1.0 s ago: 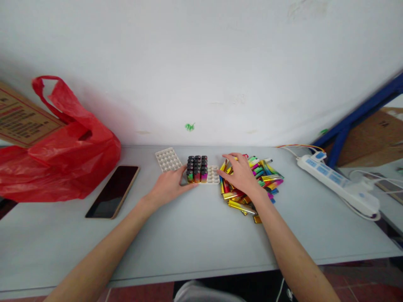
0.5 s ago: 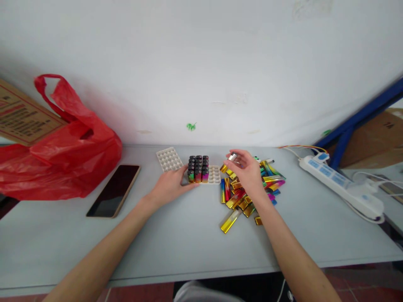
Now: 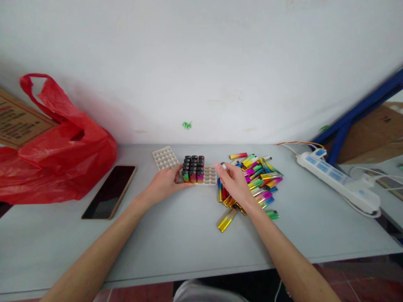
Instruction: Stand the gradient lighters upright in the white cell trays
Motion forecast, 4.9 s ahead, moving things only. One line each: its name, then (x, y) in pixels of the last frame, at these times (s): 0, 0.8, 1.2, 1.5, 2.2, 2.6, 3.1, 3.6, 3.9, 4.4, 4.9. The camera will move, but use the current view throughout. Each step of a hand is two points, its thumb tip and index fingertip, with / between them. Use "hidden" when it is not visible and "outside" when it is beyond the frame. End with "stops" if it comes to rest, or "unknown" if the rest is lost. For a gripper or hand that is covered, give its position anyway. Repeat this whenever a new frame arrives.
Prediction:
silver-gold gradient lighter: (224, 168) (220, 173) (218, 169) (214, 175) (212, 172) (210, 173) (209, 169) stops
red-gold gradient lighter: (238, 156) (238, 156) (238, 156) (238, 156) (238, 156) (238, 156) (237, 156) (238, 151) (231, 155) (223, 170) (228, 173)
left hand: (194, 184)/(183, 178) (192, 187)/(182, 180) (192, 188)/(182, 180) (192, 192)/(183, 183) (192, 192)/(185, 181) (192, 192)/(184, 181) (194, 191)/(186, 179) stops
right hand: (214, 163)/(224, 179) (212, 171)/(223, 184) (210, 168)/(215, 176) (209, 169)/(216, 181) (208, 171)/(213, 178) (205, 175)/(210, 179) (241, 157)/(234, 152) (237, 152)/(234, 151) (227, 152)/(229, 154) (220, 159)/(223, 178) (224, 163)/(232, 181)

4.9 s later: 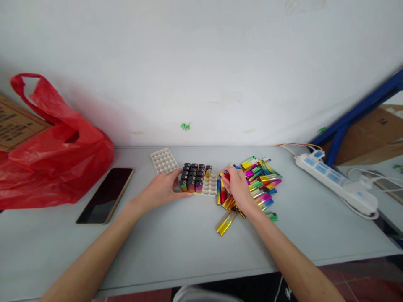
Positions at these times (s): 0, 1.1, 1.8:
red-gold gradient lighter: (227, 176) (218, 174) (211, 175)
right hand: (223, 165)/(231, 183) (213, 171)/(216, 176) (213, 177)/(216, 175)

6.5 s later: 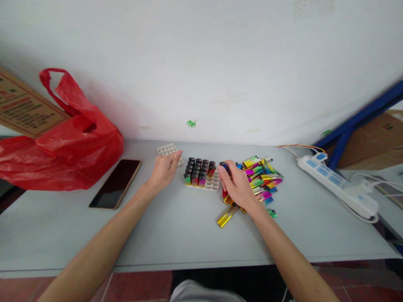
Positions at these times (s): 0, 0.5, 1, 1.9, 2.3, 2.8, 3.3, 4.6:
white cell tray with upright lighters: (201, 176) (201, 176) (200, 176) (198, 175) (200, 175) (202, 175) (200, 175) (204, 163)
blue-gold gradient lighter: (225, 169) (216, 175) (209, 174) (210, 174) (210, 174) (211, 173) (210, 173) (212, 162)
left hand: (182, 151)/(173, 167) (184, 152)/(178, 166) (187, 153)/(180, 166) (191, 154)/(185, 161) (185, 157)/(185, 161) (186, 168)/(191, 153) (196, 184)/(197, 155) (200, 173)/(192, 148)
right hand: (218, 167)/(220, 176) (214, 175)/(214, 178) (206, 176)/(209, 173) (205, 176)/(209, 174) (207, 178)/(212, 180) (234, 169)/(230, 161) (229, 167)/(226, 165) (230, 153)/(236, 172)

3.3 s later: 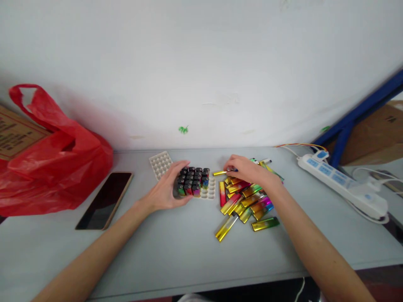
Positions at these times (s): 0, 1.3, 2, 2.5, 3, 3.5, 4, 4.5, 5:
white cell tray with upright lighters: (195, 185) (199, 171) stops
blue-gold gradient lighter: (205, 182) (207, 169) (208, 168) (208, 170) hidden hidden hidden hidden hidden
silver-gold gradient lighter: (222, 173) (229, 171) (227, 171) (216, 174) (208, 174) stops
red-gold gradient lighter: (222, 194) (222, 194) (222, 194) (222, 194) (222, 194) (222, 194) (221, 190) (220, 172) (222, 173)
left hand: (192, 194)/(190, 164) (196, 182)/(186, 156) (196, 182)/(187, 156) (197, 184)/(189, 158) stops
right hand: (227, 173)/(223, 171) (225, 159)/(232, 179) (225, 159)/(229, 179) (210, 174)/(215, 178) (205, 176)/(209, 176) (227, 179)/(227, 172) (214, 199)/(218, 183) (223, 163)/(224, 165) (217, 172)/(216, 169)

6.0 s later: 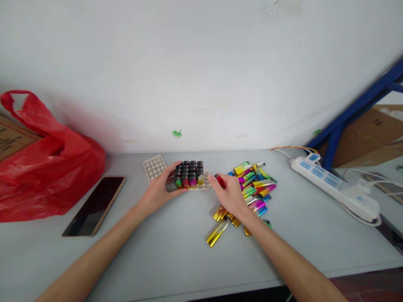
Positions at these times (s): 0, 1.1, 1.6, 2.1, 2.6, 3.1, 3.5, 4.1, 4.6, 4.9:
red-gold gradient lighter: (220, 181) (201, 184) (198, 183) (199, 181) (195, 185) (193, 186) (193, 187) (193, 187) (192, 188) (190, 188)
silver-gold gradient lighter: (219, 234) (219, 234) (219, 234) (208, 230) (211, 172) (213, 179) (217, 186) (218, 185) (214, 176) (211, 176)
right hand: (208, 175)/(220, 190) (201, 185)/(200, 185) (206, 218)/(208, 213) (204, 238)/(199, 234) (213, 177)/(220, 175) (203, 180)/(210, 188) (206, 183)/(221, 196) (207, 183)/(220, 195) (209, 177)/(212, 185) (210, 177)/(209, 180)

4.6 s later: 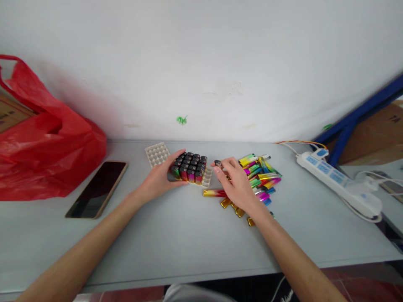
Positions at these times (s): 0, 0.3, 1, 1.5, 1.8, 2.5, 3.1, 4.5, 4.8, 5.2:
silver-gold gradient lighter: (220, 166) (217, 166) (211, 165) (210, 165) (210, 164) stops
red-gold gradient lighter: (215, 193) (215, 193) (214, 193) (223, 174) (220, 177) (222, 176) (217, 171) (209, 168) stops
gold gradient lighter: hidden hidden hidden hidden hidden hidden hidden (228, 201) (228, 203) (227, 176)
right hand: (215, 166)/(217, 176) (215, 167)/(214, 170) (214, 196)/(217, 190) (215, 175)/(217, 176) (215, 168)/(214, 180) (211, 173)/(223, 188) (215, 171)/(214, 174) (211, 171)/(215, 173) (227, 210)/(220, 203) (222, 181)/(221, 176)

